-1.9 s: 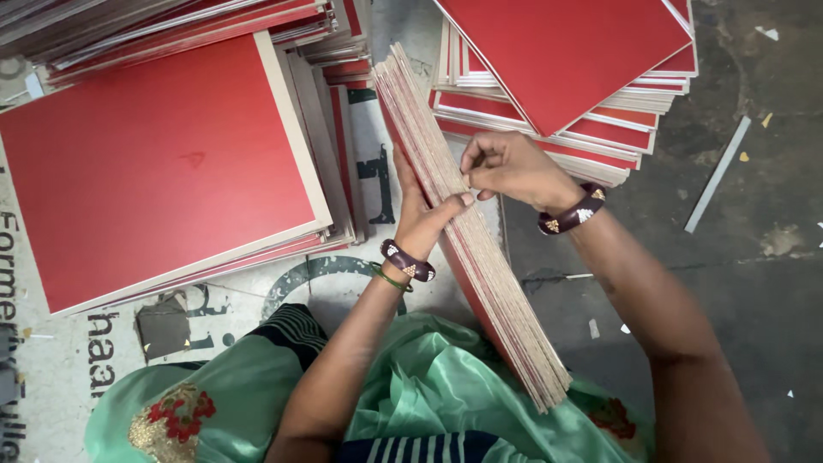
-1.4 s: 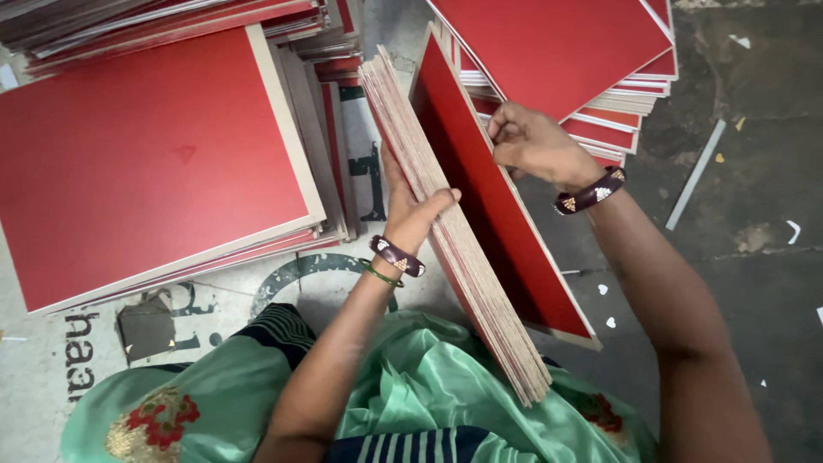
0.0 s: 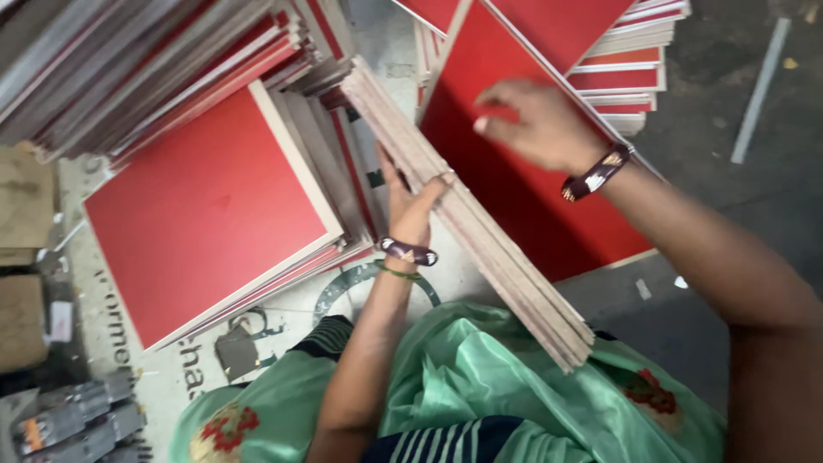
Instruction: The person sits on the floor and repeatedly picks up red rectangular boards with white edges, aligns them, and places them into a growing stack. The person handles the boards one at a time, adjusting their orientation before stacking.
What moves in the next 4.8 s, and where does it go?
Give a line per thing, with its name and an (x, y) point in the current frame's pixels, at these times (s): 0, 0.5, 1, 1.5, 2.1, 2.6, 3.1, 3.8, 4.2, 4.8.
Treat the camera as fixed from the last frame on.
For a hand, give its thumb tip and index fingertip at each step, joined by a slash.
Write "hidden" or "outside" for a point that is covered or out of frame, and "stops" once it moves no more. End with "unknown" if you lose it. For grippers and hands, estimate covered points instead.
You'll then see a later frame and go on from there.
bundle of red boards: (465, 216) (466, 222) (415, 255) (411, 262) (417, 257) (430, 251) (456, 243) stops
red board: hidden hidden (543, 160) (592, 146) (592, 146) hidden hidden hidden hidden hidden
red board: hidden hidden hidden (468, 230) (574, 210) (562, 150) (557, 117) (557, 117) (557, 117) hidden
red board: hidden hidden hidden hidden hidden hidden hidden (465, 226) (535, 167) (590, 120)
left hand: (446, 183)/(378, 140) (442, 184)/(377, 137) (391, 218)/(351, 182) (388, 216)/(348, 187) (395, 212)/(350, 183) (409, 205)/(364, 177) (425, 197)/(376, 166) (426, 202)/(371, 166) stops
right hand: (489, 128)/(492, 108) (442, 161)/(439, 153) (509, 128)/(519, 114) (460, 269)/(448, 239) (533, 199)/(540, 184) (572, 117)/(593, 93) (526, 113)/(543, 71) (451, 212)/(445, 199) (561, 144)/(554, 106) (445, 222)/(439, 203)

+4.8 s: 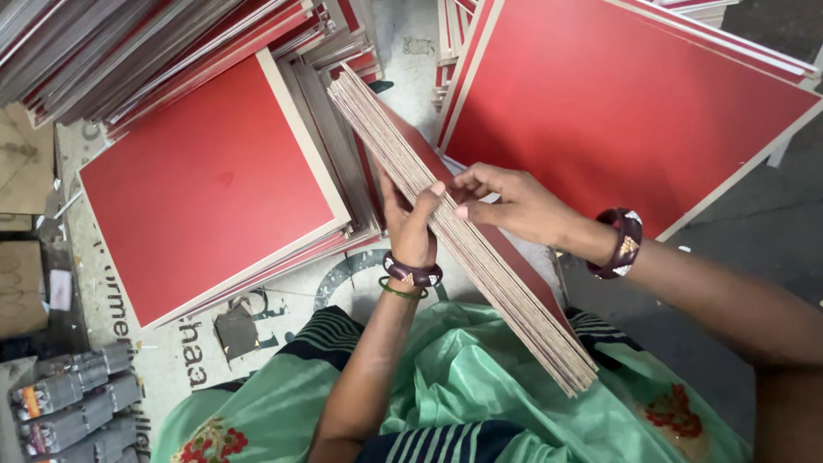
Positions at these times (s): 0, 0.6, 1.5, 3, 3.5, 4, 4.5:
red board: hidden (562, 145) (619, 116) hidden hidden hidden hidden
red board: hidden hidden (510, 185) (679, 103) hidden hidden hidden
red board: hidden hidden hidden (558, 149) (576, 109) stops
right hand: (458, 212)/(452, 190) (589, 117)/(586, 78) (524, 177)/(513, 163) (604, 108)/(595, 76) (640, 80)/(640, 47) (460, 212)/(458, 198) (461, 204)/(456, 183)

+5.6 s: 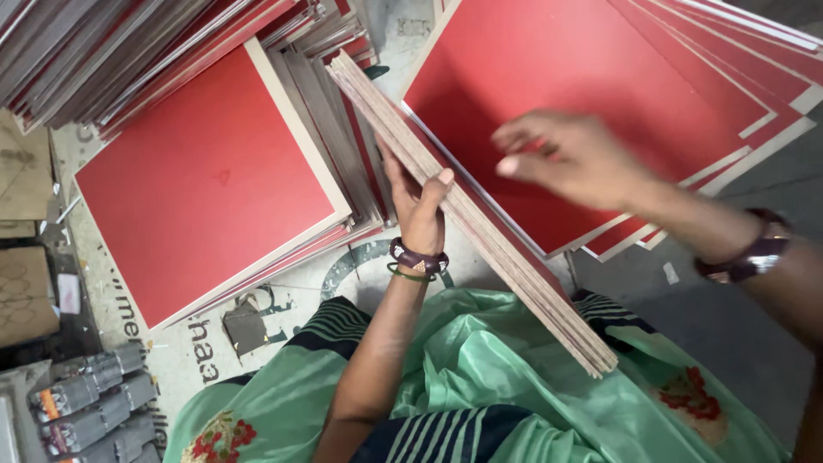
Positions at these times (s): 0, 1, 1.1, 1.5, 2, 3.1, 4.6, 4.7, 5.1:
bundle of red boards: (471, 216) (471, 217) (470, 217) (470, 214) (473, 216) (484, 203) (481, 183) (486, 176) (492, 178)
red board: hidden (548, 152) (560, 142) (573, 108) (573, 108) hidden hidden hidden hidden
left hand: (449, 178)/(382, 129) (446, 175)/(380, 129) (446, 175)/(381, 131) (448, 175)/(380, 127) (449, 175)/(382, 129) (464, 162)/(388, 121) (472, 139)/(393, 112) (474, 134)/(395, 107) (486, 141)/(406, 111)
right hand: (507, 169)/(504, 140) (558, 133)/(565, 95) (586, 119)/(600, 86) (506, 178)/(502, 157) (468, 195)/(459, 181) (614, 84)/(634, 22) (572, 110)/(579, 57) (520, 161)/(512, 138) (495, 166)/(479, 163)

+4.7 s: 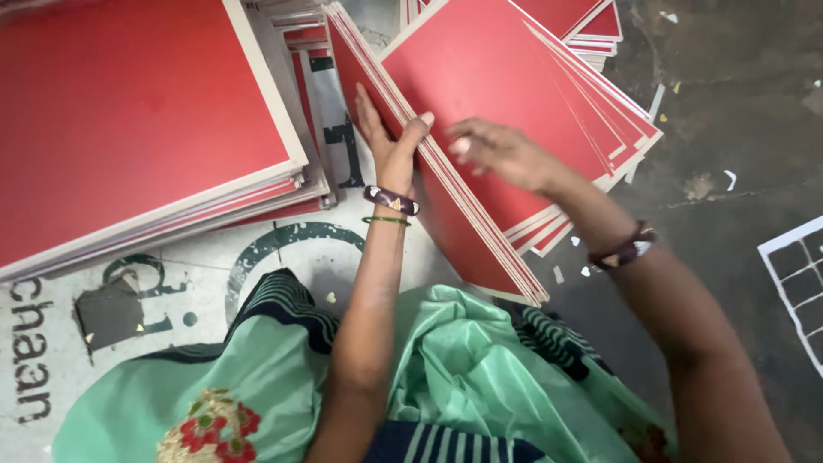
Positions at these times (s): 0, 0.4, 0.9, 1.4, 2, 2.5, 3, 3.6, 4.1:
bundle of red boards: (431, 161) (433, 166) (418, 164) (417, 186) (431, 183) (422, 184) (411, 191) (423, 186) (423, 185)
red board: hidden hidden (448, 160) (486, 148) (505, 126) (505, 126) hidden hidden hidden
red board: hidden hidden hidden hidden hidden hidden (488, 136) (511, 130) (511, 130)
left hand: (428, 118)/(356, 83) (437, 126)/(365, 90) (418, 127)/(357, 90) (416, 164)/(354, 122) (435, 162)/(367, 120) (423, 168)/(361, 118) (414, 172)/(353, 123) (427, 167)/(363, 122) (426, 171)/(364, 122)
right hand: (467, 145)/(456, 132) (447, 143)/(428, 145) (443, 131)/(423, 127) (500, 119)/(498, 110) (463, 160)/(457, 145) (437, 176)/(426, 168) (513, 133)/(531, 114) (437, 184)/(429, 174) (443, 179)/(433, 167)

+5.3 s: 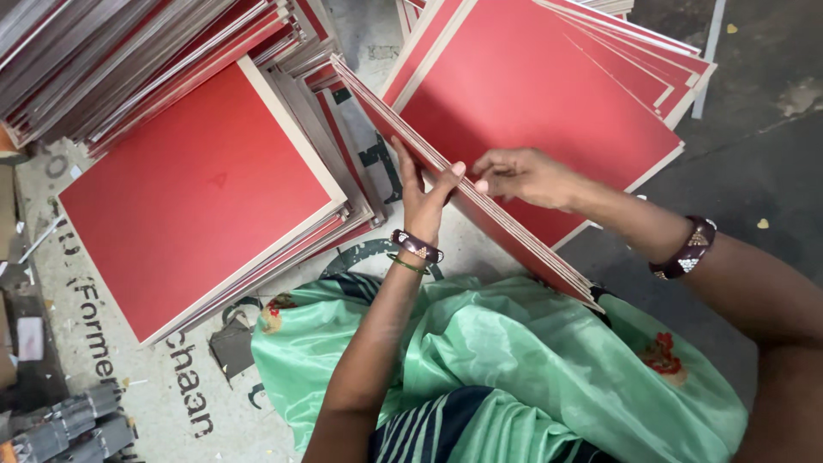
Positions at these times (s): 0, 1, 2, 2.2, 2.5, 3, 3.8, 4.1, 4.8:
bundle of red boards: (463, 186) (455, 192) (455, 192) (461, 189) (458, 194) (466, 190) (448, 195) (453, 189) (448, 196)
red board: hidden (524, 106) (545, 87) (545, 87) hidden hidden hidden hidden hidden
red board: hidden hidden (500, 139) (481, 156) (498, 143) (531, 108) hidden hidden hidden
red board: hidden hidden hidden hidden hidden hidden (506, 117) (535, 111) (535, 111)
left hand: (460, 168)/(392, 136) (451, 179)/(390, 143) (453, 176)/(389, 142) (460, 167)/(390, 137) (452, 176)/(386, 139) (463, 171)/(389, 139) (445, 179)/(380, 142) (451, 169)/(387, 139) (447, 182)/(383, 147)
right hand: (478, 184)/(470, 176) (585, 82)/(608, 59) (515, 144)/(507, 131) (496, 185)/(487, 158) (528, 151)/(529, 121) (531, 151)/(531, 123) (597, 117)/(600, 88) (522, 164)/(525, 135) (531, 171)/(535, 147)

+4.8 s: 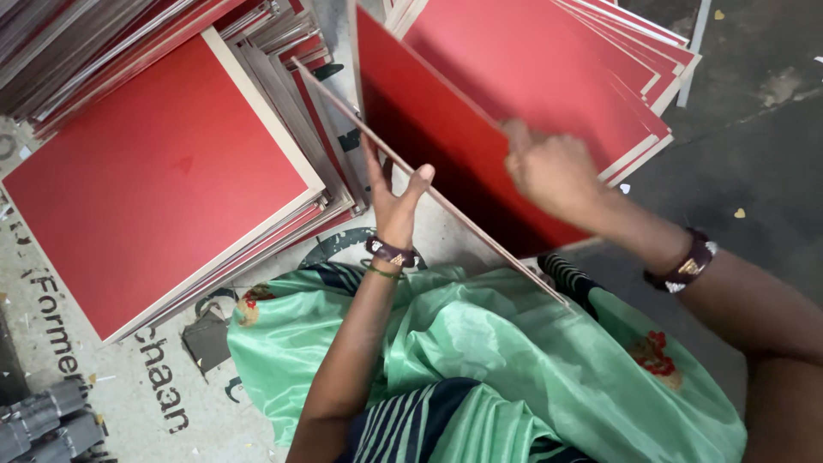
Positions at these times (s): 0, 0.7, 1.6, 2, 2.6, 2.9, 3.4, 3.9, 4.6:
bundle of red boards: (431, 184) (438, 179) (419, 213) (420, 218) hidden hidden hidden hidden hidden
fanned stack of red boards: hidden hidden hidden hidden (503, 113) (507, 115) (502, 121) (505, 138) (492, 169)
red board: (463, 141) (526, 104) (526, 104) hidden hidden hidden hidden hidden hidden
red board: hidden hidden (469, 141) (491, 126) hidden hidden hidden hidden hidden
left hand: (430, 169)/(363, 130) (437, 158)/(365, 128) (403, 203)/(358, 157) (404, 218)/(356, 174) (442, 162)/(419, 136) (388, 18)/(337, 16) (410, 37)/(384, 46) (338, 46)/(354, 49) (305, 66)/(329, 50)
right hand: (517, 158)/(522, 133) (483, 183)/(484, 154) (511, 151)/(515, 123) (558, 131)/(569, 100) (600, 172)/(650, 140) (609, 149)/(646, 134) (609, 167)/(616, 141) (572, 226)/(607, 186) (578, 258)/(591, 237)

